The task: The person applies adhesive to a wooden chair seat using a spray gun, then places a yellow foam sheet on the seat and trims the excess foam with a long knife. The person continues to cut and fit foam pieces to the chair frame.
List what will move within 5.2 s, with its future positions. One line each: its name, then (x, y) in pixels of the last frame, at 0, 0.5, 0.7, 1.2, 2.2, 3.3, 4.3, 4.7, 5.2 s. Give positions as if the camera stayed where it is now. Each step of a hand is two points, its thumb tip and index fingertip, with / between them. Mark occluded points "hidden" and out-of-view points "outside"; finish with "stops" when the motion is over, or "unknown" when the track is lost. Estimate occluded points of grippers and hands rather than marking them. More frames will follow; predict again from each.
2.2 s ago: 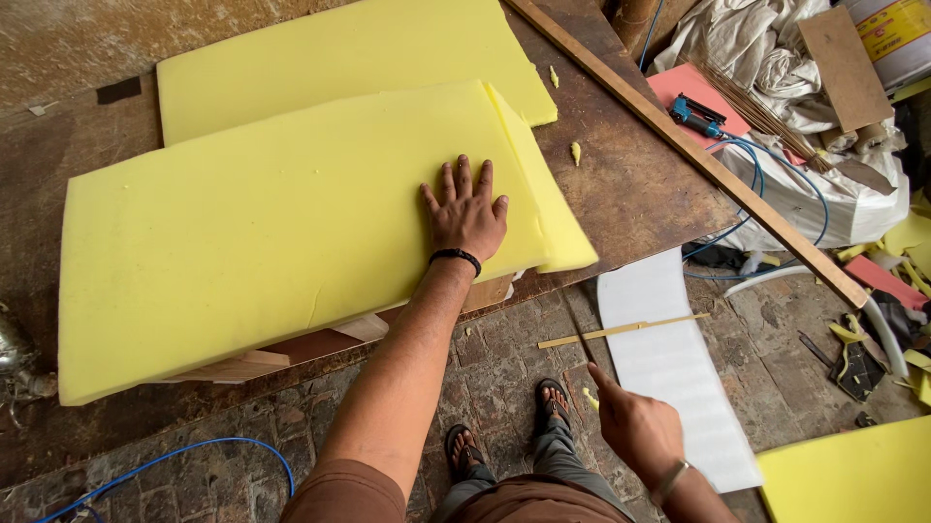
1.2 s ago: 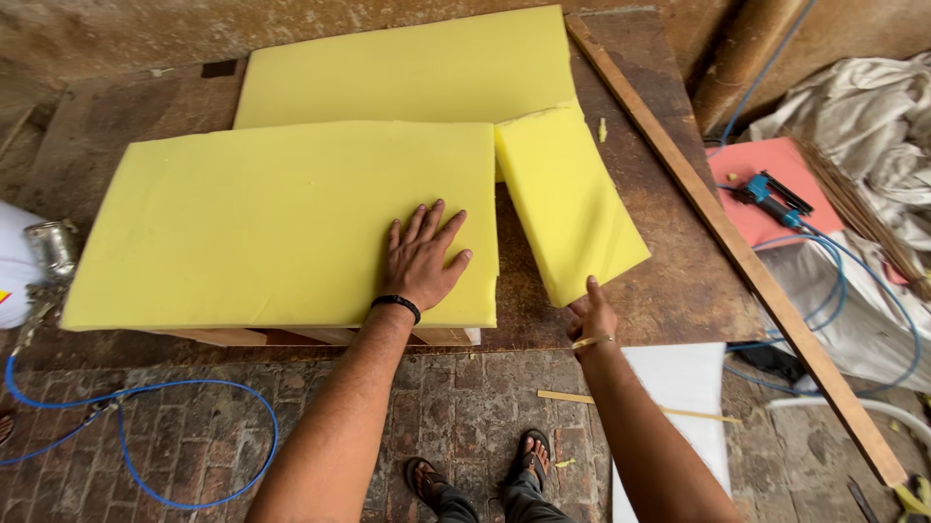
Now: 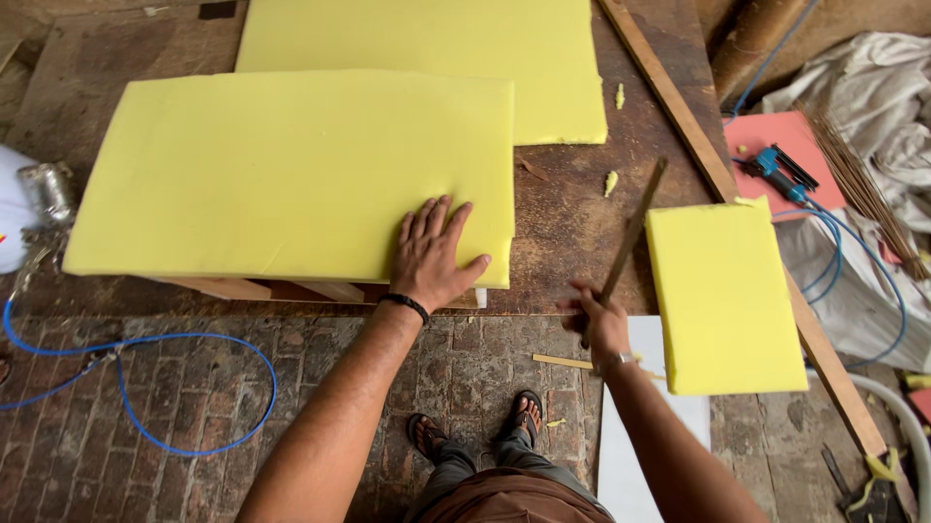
long knife blade: (631, 235) (545, 107) (536, 94) (609, 147) (582, 309) (524, 160) (446, 204) (352, 306) (269, 329)
wooden chair frame with white padding: (298, 291) (315, 297) (313, 294) (325, 304) hidden (305, 240) (363, 234) (340, 248) (358, 237)
large yellow foam sheet: (298, 174) (331, 192) (346, 186) (391, 227) (343, 303) (254, 344) (260, 299) (219, 289) (202, 245)
left hand: (489, 256)/(466, 200) (493, 275)/(463, 223) (491, 288)/(465, 230) (461, 336)/(459, 322) (379, 408)/(337, 371) (234, 372)/(214, 356) (320, 378)/(286, 352) (230, 394)/(201, 361) (218, 356)/(211, 368)
right hand: (590, 291)/(574, 285) (513, 168)/(494, 164) (504, 157)/(481, 154) (544, 224)/(540, 241) (503, 324)/(490, 322) (472, 236)/(466, 250) (479, 291)/(481, 280) (450, 339)/(439, 340) (374, 314)/(350, 303)

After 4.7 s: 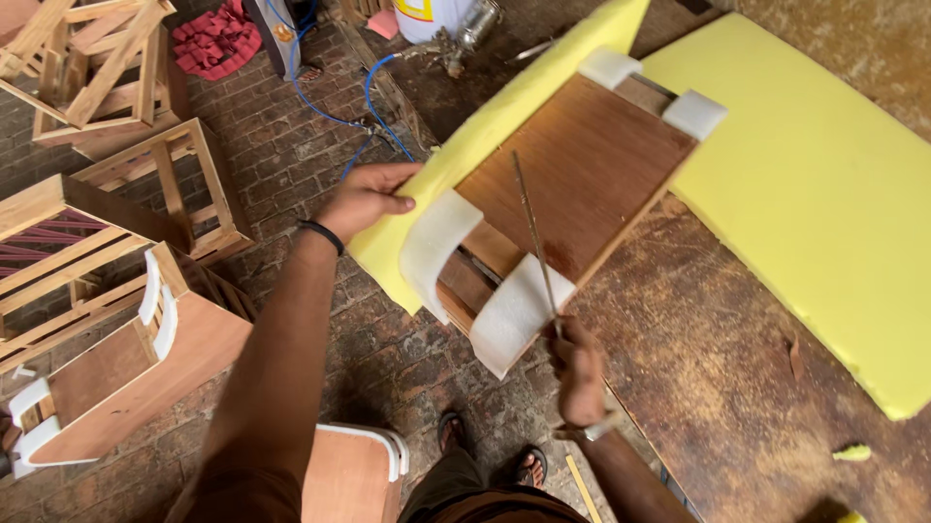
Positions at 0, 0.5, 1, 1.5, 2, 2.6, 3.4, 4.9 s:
long knife blade: (535, 244) (481, 196) (471, 179) (503, 204) (540, 231) (639, 54) (593, 55) (606, 121)
wooden chair frame with white padding: (564, 196) (564, 181) (573, 165) (584, 168) (590, 153) (577, 182) (584, 167) (589, 176)
large yellow foam sheet: (487, 138) (511, 100) (531, 90) (537, 91) (544, 75) (468, 145) (482, 126) (547, 83)
left hand: (419, 204)/(429, 167) (440, 176)/(428, 177) (456, 171)/(437, 167) (460, 170)/(444, 171) (465, 162)/(447, 164) (586, 53)/(560, 47) (575, 53)/(556, 45) (539, 99)/(525, 82)
right hand: (561, 347)/(553, 336) (544, 269)/(541, 243) (540, 234)/(525, 208) (558, 235)/(538, 214) (638, 278)/(611, 252) (697, 112)/(692, 90) (653, 99)/(634, 74) (644, 148)/(627, 141)

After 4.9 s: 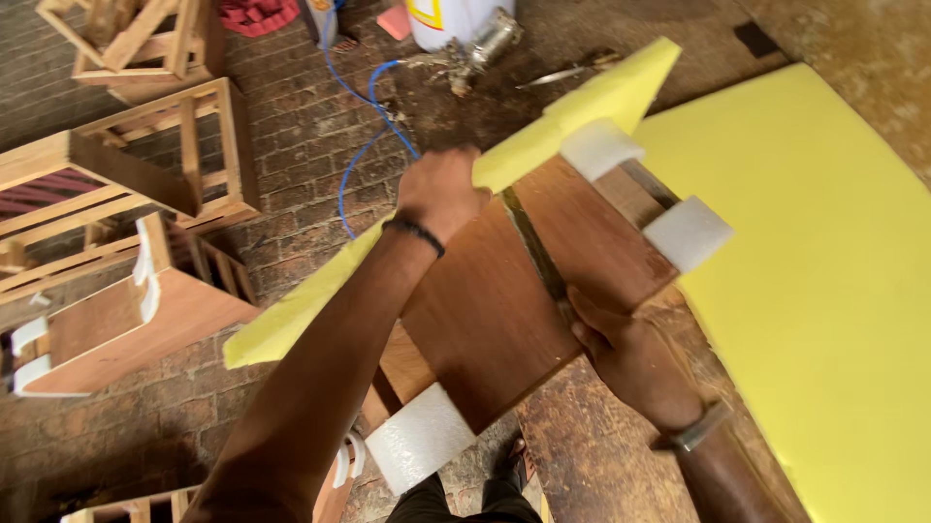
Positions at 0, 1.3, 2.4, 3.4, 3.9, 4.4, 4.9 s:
long knife blade: (534, 250) (457, 317) (438, 349) (396, 263) (316, 212) (337, 204) (385, 325)
wooden chair frame with white padding: (524, 291) (531, 293) (513, 309) (475, 299) (481, 303) (489, 295) (487, 304)
large yellow foam sheet: (495, 171) (491, 190) (459, 230) (426, 218) (434, 219) stops
short yellow foam strip: hidden hidden (230, 186) (414, 436) stops
left hand: (487, 185)/(479, 159) (414, 251)/(411, 226) (239, 226)/(206, 203) (311, 281)/(307, 270) (305, 273)/(303, 265) (325, 296)/(318, 275) (332, 288)/(323, 276)
right hand: (567, 299)/(558, 278) (484, 369)/(479, 338) (508, 428)/(501, 408) (434, 375)/(435, 354) (349, 294)/(387, 256) (377, 294)/(393, 267) (441, 433)/(444, 391)

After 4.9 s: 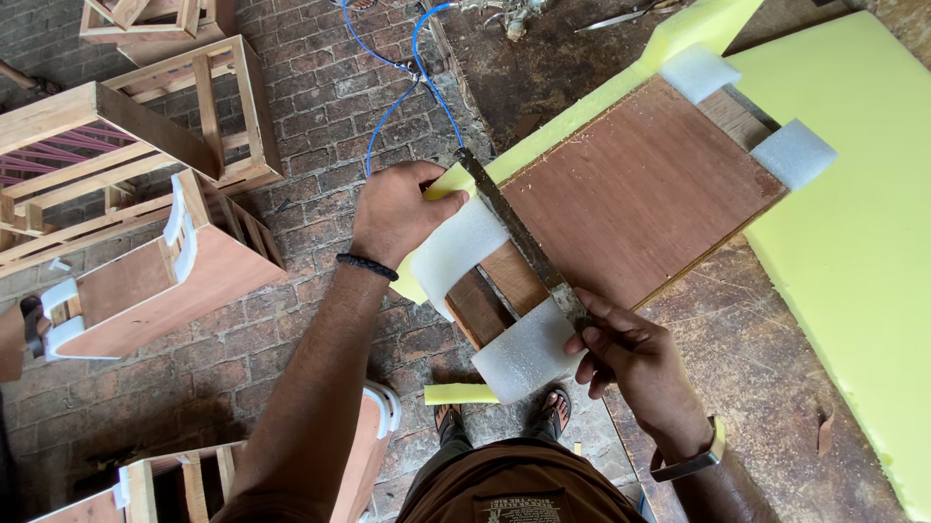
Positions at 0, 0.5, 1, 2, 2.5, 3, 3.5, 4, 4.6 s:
long knife blade: (518, 235) (518, 234) (512, 238) (495, 284) (468, 285) (453, 294) (433, 319) (427, 327) (437, 325)
wooden chair frame with white padding: (618, 211) (619, 209) (618, 213) (619, 213) (614, 207) (607, 211) (597, 225) (601, 235) (595, 227)
large yellow foam sheet: (567, 123) (572, 125) (568, 130) (555, 122) (544, 134) (518, 143) (479, 173) (450, 196) (413, 214)
curved yellow foam offcut: hidden hidden hidden hidden hidden (418, 208) (399, 218) (389, 222) (368, 227)
left hand: (466, 197)/(449, 188) (465, 196)/(449, 182) (463, 195)/(450, 183) (461, 187)/(449, 174) (457, 193)/(446, 175) (405, 249)/(389, 209) (376, 249)/(367, 215) (366, 251)/(355, 215) (351, 252)/(338, 214)
right hand: (593, 334)/(584, 297) (595, 329)/(585, 296) (577, 337)/(569, 303) (540, 352)/(530, 307) (511, 369)/(511, 327) (504, 389)/(504, 354) (464, 400)/(464, 363) (458, 406)/(454, 373) (477, 397)/(467, 362)

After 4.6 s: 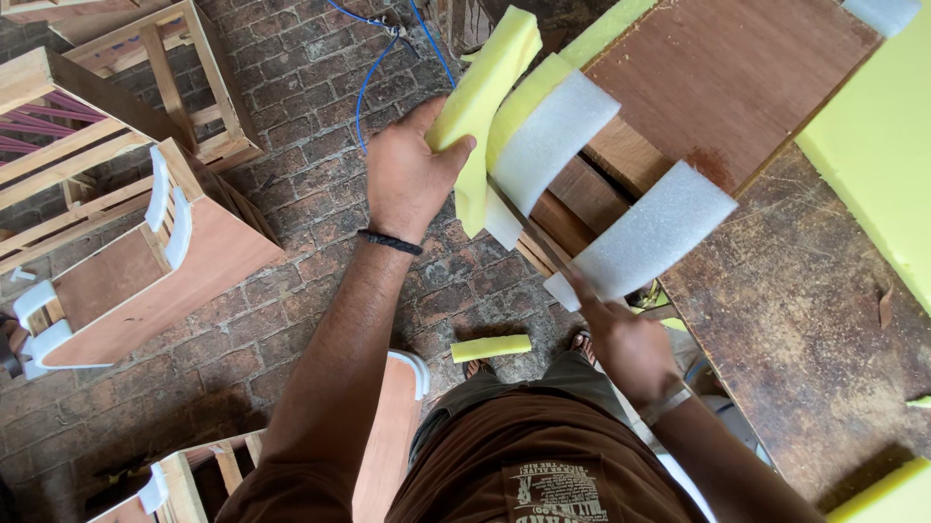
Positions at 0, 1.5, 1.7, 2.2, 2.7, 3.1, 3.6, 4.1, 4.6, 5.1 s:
long knife blade: (535, 237) (528, 237) (536, 244) (521, 225) (533, 239) (587, 342) (723, 87) (683, 75) (679, 2) outside
wooden chair frame with white padding: (691, 109) (709, 103) (709, 103) (709, 103) (709, 103) (709, 103) (709, 103) (673, 120) (509, 181) (613, 82)
large yellow foam sheet: (589, 44) (573, 72) (573, 72) (573, 72) (573, 72) (573, 72) (573, 72) outside outside outside
curved yellow foam offcut: (477, 116) (428, 146) (413, 151) (397, 158) (381, 150) (302, 173) (433, 229) stops
left hand: (469, 139)/(453, 96) (434, 163)/(410, 123) (428, 167)/(403, 128) (417, 167)/(391, 129) (400, 162)/(373, 124) (303, 172)/(288, 155) (451, 133)/(427, 101) (538, 52)/(537, 19) (419, 51)/(400, 32) outside
right hand: (591, 303)/(576, 267) (573, 298)/(560, 269) (578, 301)/(564, 273) (570, 292)/(557, 262) (577, 302)/(563, 273) (634, 367)/(620, 343) (696, 268)/(691, 266) (608, 216)/(600, 214) (520, 78)/(526, 64) (845, 159)/(865, 136)

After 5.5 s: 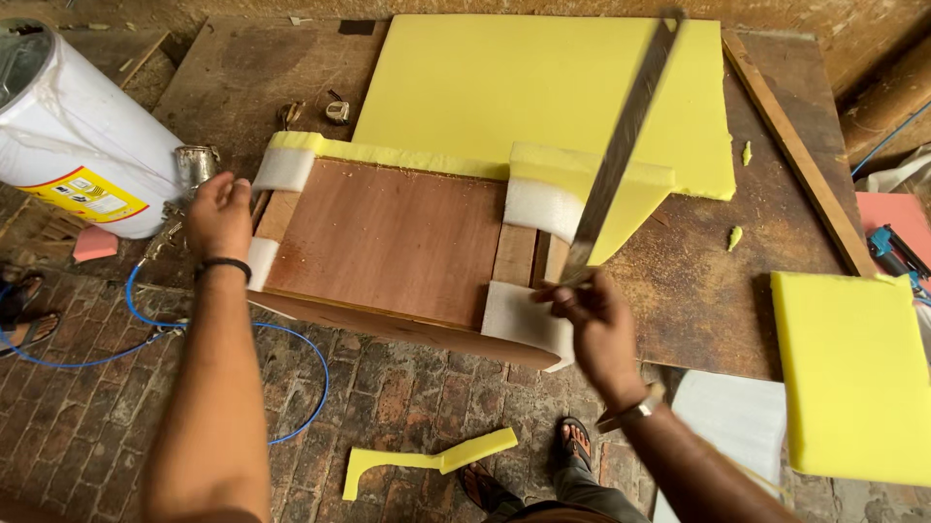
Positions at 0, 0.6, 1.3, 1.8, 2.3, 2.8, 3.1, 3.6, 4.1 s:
long knife blade: (623, 145) (701, 217) (578, 288) (725, 191) (649, 137) (220, 381) outside outside outside
wooden chair frame with white padding: (400, 254) (400, 223) (381, 229) (458, 218) (396, 216) outside outside outside outside
large yellow foam sheet: (465, 163) (550, 127) (516, 147) (593, 5) (513, 21) outside outside outside outside
left hand: (247, 186)/(231, 177) (574, 295)/(540, 235) (559, 298)/(528, 220) (517, 155)/(437, 115) (252, 302)/(240, 248) outside outside outside outside
right hand: (566, 289)/(561, 286) (664, 287)/(665, 285) (542, 334)/(539, 329) (659, 266)/(658, 265) (584, 203)/(557, 205) (255, 413)/(234, 444) outside outside outside

